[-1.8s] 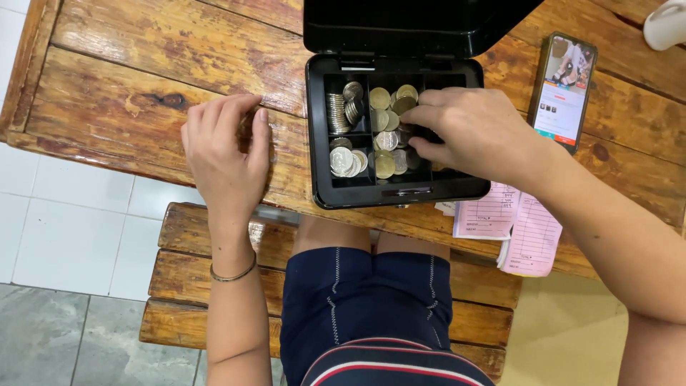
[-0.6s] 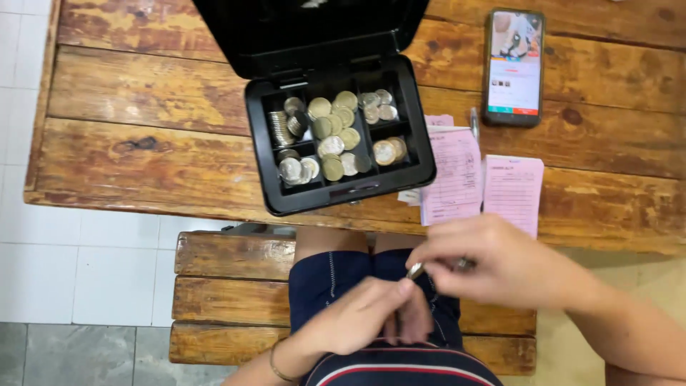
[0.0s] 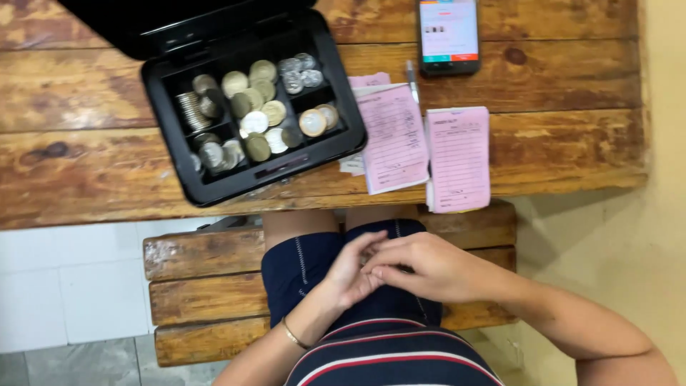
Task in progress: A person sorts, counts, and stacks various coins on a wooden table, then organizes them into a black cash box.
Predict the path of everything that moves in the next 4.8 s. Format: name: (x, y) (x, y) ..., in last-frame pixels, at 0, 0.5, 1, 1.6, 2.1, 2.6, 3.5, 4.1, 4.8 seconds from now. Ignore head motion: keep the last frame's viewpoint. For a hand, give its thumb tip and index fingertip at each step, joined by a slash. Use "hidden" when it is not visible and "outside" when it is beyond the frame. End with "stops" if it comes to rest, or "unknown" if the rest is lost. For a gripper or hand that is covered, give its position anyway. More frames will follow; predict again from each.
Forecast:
stack of silver coins: (367, 257) (358, 243) (377, 256) hidden hidden (309, 235) (306, 237) (303, 241) (272, 266)
left hand: (382, 233)/(392, 245) (363, 229)/(367, 233) (387, 249)/(401, 234) (386, 241)/(382, 250) (372, 225)/(404, 231) (311, 223)/(316, 216) (316, 223)/(325, 213) (313, 221)/(323, 214) (291, 221)/(314, 193)
right hand: (371, 272)/(372, 280) (426, 261)/(411, 250) (408, 278)/(393, 276) (380, 280)/(368, 277) (375, 266)/(364, 254) (262, 140)/(242, 129) (291, 144)/(272, 140) (238, 121)/(248, 121) (307, 248)/(314, 238)

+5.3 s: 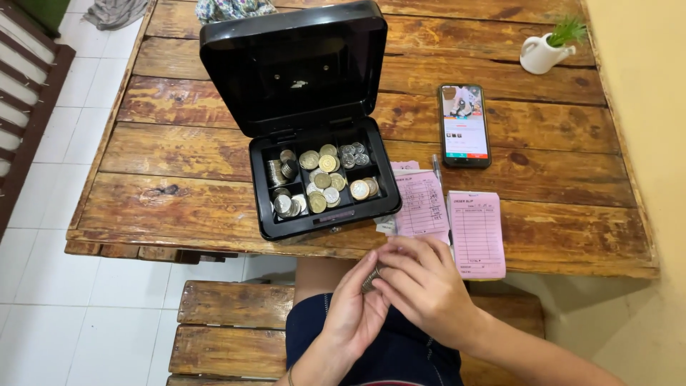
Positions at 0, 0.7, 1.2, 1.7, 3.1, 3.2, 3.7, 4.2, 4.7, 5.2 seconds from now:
stack of silver coins: (371, 279) (391, 248) (472, 197) (526, 164) (531, 164) stops
stack of silver coins: hidden hidden hidden hidden hidden hidden (315, 136) (311, 162) (310, 147) (337, 136)
left hand: (375, 255)/(389, 244) (381, 221)/(427, 225) (408, 237)/(459, 248) (345, 261)/(369, 260) (301, 264)/(322, 265) (305, 264)/(324, 265) (311, 264)/(329, 268) stops
right hand: (374, 279)/(380, 272) (403, 270)/(384, 264) (433, 259)/(413, 257) (522, 175)/(517, 163) (329, 162)/(319, 171) (333, 183)/(327, 189) (317, 136)/(307, 132) (315, 162)/(321, 159) (309, 152)/(320, 146) (325, 133)/(332, 125)

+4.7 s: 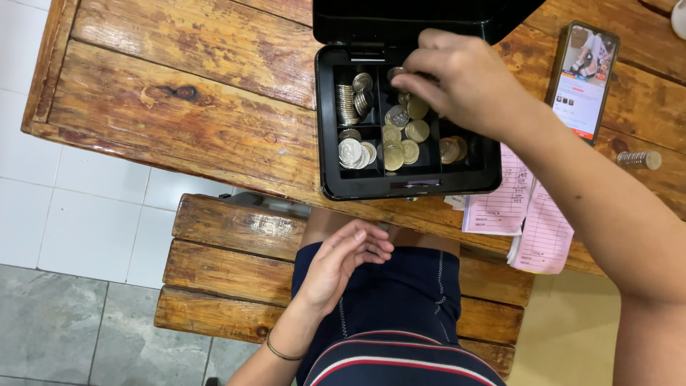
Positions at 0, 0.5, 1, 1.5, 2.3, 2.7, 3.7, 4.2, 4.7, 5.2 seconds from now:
stack of silver coins: (398, 76) (461, 76) hidden hidden hidden hidden hidden (535, 75) hidden hidden
left hand: (365, 232)/(385, 236) (370, 231)/(390, 236) (368, 234)/(390, 241) (374, 234)/(393, 240) (434, 239)/(442, 220) (377, 148)/(383, 138) (414, 107)/(416, 92) (421, 103)/(422, 94) (425, 83)/(428, 74) (331, 131)/(327, 110)
right hand: (395, 83)/(410, 78) (443, 65)/(461, 57) (387, 99)/(406, 110) (427, 60)/(427, 85) (403, 130)/(392, 108) (393, 124)/(386, 103) (425, 103)/(423, 82) (521, 65)/(525, 85) (430, 167)/(400, 167) (435, 117)/(406, 116)

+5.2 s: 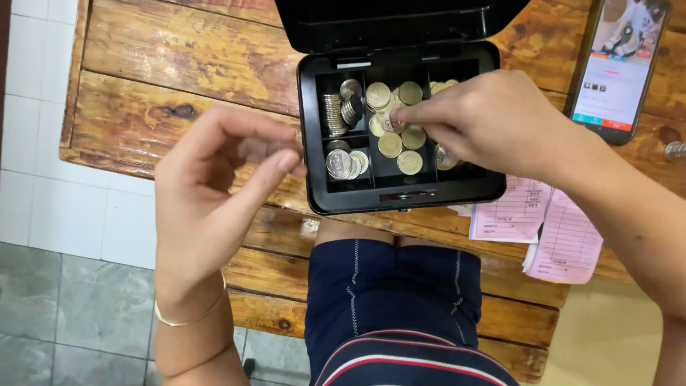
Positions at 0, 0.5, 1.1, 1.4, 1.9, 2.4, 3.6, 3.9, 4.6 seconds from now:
stack of silver coins: hidden hidden (472, 312) (477, 300) (486, 283) (446, 290) (534, 256) (524, 248) hidden
left hand: (294, 156)/(286, 136) (379, 249)/(363, 294) (400, 244)/(383, 282) (416, 251)/(410, 276) (414, 251)/(424, 265) (394, 242)/(405, 249) (402, 241)/(408, 252) (404, 237)/(435, 246) (380, 245)/(398, 242)
right hand: (429, 120)/(400, 119) (400, 138)/(401, 131) (473, 325)/(464, 327) (500, 315)/(485, 315) (465, 282)/(459, 285) (444, 298)/(432, 291) (554, 258)/(540, 207) (531, 246)/(519, 209) (382, 281)/(383, 268)

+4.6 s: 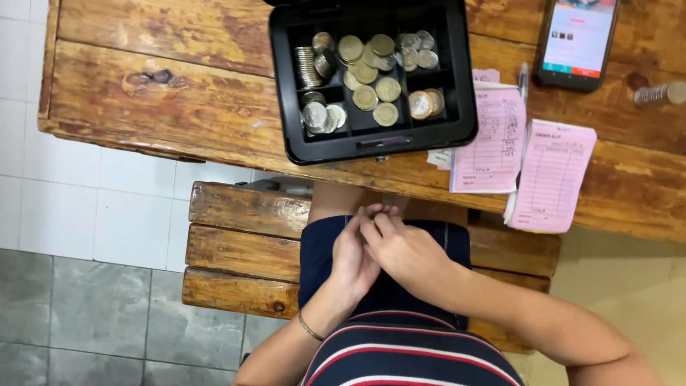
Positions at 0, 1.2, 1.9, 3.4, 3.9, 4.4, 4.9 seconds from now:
stack of silver coins: hidden (327, 208) (336, 211) (346, 214) (371, 231) (383, 239) (412, 263)
left hand: (365, 209)/(382, 205) (326, 198)/(328, 193) (332, 199)/(343, 192) (345, 201)/(354, 196) (377, 212)/(394, 205) (377, 206)/(403, 211) (390, 206)/(439, 218)
right hand: (366, 241)/(367, 228) (416, 31)/(385, 22) (362, 115)/(383, 84) (418, 54)/(390, 47) (437, 244)/(401, 233) (382, 245)/(390, 240) (415, 276)/(408, 268)

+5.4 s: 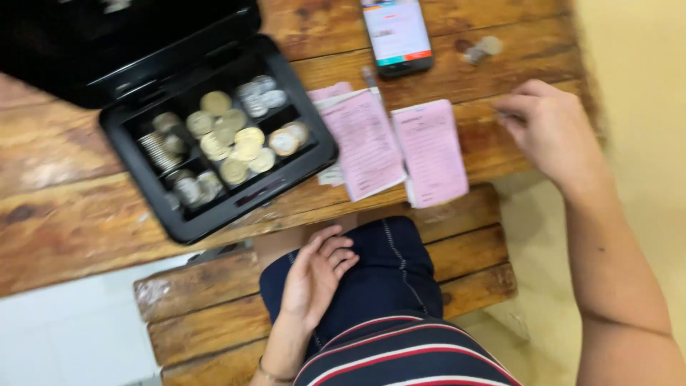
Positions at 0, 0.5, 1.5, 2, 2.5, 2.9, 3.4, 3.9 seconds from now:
handful of gold coins: hidden hidden (218, 118) (223, 114) (254, 94) (308, 112) (327, 132) (315, 137)
left hand: (320, 240)/(341, 228) (308, 236)/(328, 229) (379, 228)/(358, 211) (383, 239)/(359, 214) (276, 303)/(284, 294) (232, 110)/(218, 110) (243, 122)/(226, 110) (291, 117)/(274, 117)
right hand: (502, 116)/(495, 105) (432, 100)/(430, 84) (221, 127)/(212, 113) (227, 112)/(217, 112) (259, 86)/(239, 81) (318, 94)/(278, 84) (330, 118)/(297, 103) (313, 110)/(289, 108)

